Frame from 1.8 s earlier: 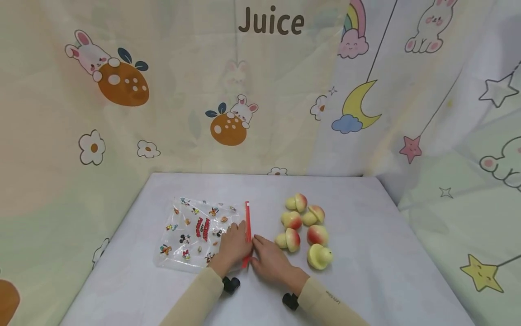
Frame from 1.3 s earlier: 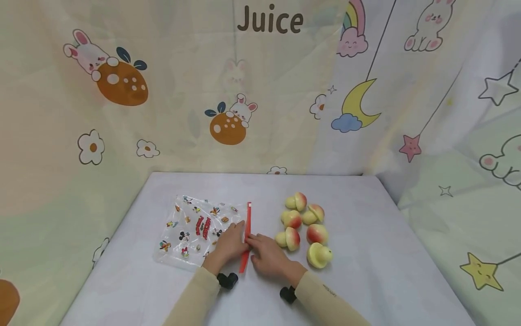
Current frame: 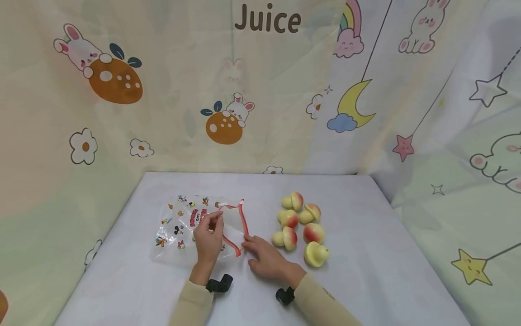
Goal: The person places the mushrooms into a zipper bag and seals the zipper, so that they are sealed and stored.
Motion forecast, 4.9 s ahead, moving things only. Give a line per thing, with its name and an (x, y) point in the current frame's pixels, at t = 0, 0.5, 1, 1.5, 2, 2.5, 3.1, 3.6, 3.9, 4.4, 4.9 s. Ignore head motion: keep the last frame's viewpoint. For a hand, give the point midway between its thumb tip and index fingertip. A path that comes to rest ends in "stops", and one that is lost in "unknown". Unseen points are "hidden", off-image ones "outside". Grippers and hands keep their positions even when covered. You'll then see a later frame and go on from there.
yellow toy mushroom with red cap: (285, 238) (285, 238) (284, 240) (277, 237) (268, 221) (249, 216) (244, 219) (245, 222) (244, 222) (243, 213) (243, 213)
left hand: (224, 217) (231, 219) (231, 219) (231, 218) (233, 218) (234, 219) (237, 222) (240, 223) (240, 223) (238, 222) (236, 221)
right hand: (247, 254) (262, 239) (286, 238) (280, 238) (271, 222) (253, 217) (246, 219) (245, 223) (246, 225) (251, 224) (279, 213)

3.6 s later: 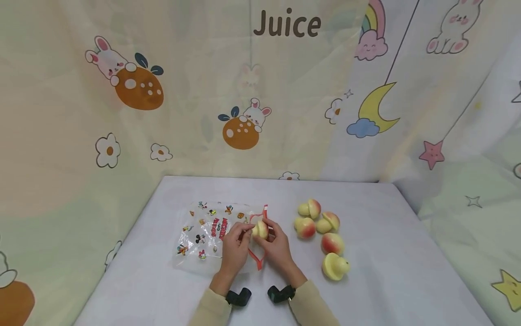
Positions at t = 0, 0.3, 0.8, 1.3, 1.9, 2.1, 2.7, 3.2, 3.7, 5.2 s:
yellow toy mushroom with red cap: (304, 227) (304, 227) (304, 227) (304, 225) (303, 223) (301, 222) (295, 223) (273, 226) (266, 229) (254, 234)
right hand: (260, 229) (261, 231) (266, 230) (295, 221) (304, 221) (301, 223) (298, 223) (277, 227) (269, 231) (282, 228)

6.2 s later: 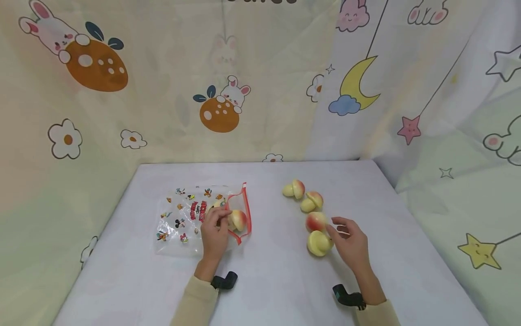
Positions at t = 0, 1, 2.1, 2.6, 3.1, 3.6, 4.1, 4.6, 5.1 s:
yellow toy mushroom with red cap: (319, 243) (304, 242) (257, 215) (245, 217) (243, 221) (239, 226) stops
right hand: (333, 224) (306, 242) (259, 215) (250, 216) (249, 220) (245, 226) (253, 220) (288, 215) (321, 214)

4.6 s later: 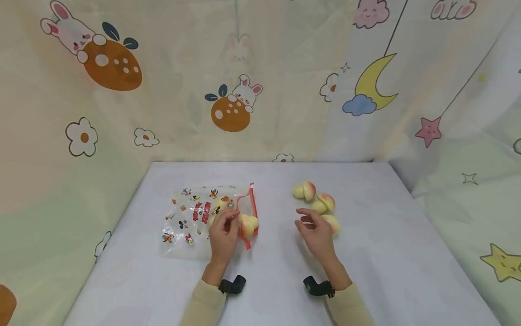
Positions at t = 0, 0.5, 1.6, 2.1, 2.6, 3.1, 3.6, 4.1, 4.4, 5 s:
yellow toy mushroom with red cap: (331, 225) (327, 226) (297, 225) (271, 223) (262, 222) (259, 222) (252, 225) stops
right hand: (299, 218) (333, 217) (297, 226) (271, 224) (263, 222) (263, 222) (255, 227) (262, 222) (286, 210) (334, 198)

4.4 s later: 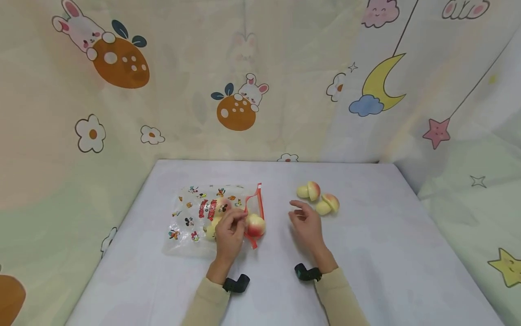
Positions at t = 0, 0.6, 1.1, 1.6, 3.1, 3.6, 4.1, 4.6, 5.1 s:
yellow toy mushroom with red cap: (328, 205) (328, 205) (327, 205) (325, 210) (271, 223) (260, 225) (256, 227) stops
right hand: (291, 209) (339, 199) (332, 204) (329, 208) (274, 223) (264, 226) (260, 226) (272, 220) (320, 197)

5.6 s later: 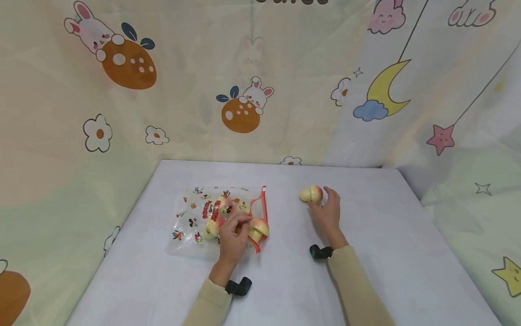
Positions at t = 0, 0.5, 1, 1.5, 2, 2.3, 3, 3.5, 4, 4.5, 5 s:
yellow toy mushroom with red cap: (312, 195) (311, 195) (307, 206) (282, 222) (272, 226) (265, 228) (258, 227) (255, 227) (256, 228) stops
left hand: (251, 222) (251, 222) (251, 222) (252, 221) (253, 221) (253, 221) (253, 222) (253, 222) (259, 221) (267, 208) (269, 185)
right hand: (320, 196) (320, 195) (313, 204) (288, 221) (277, 225) (269, 227) (258, 228) (264, 221) (273, 197) (272, 195) (269, 192)

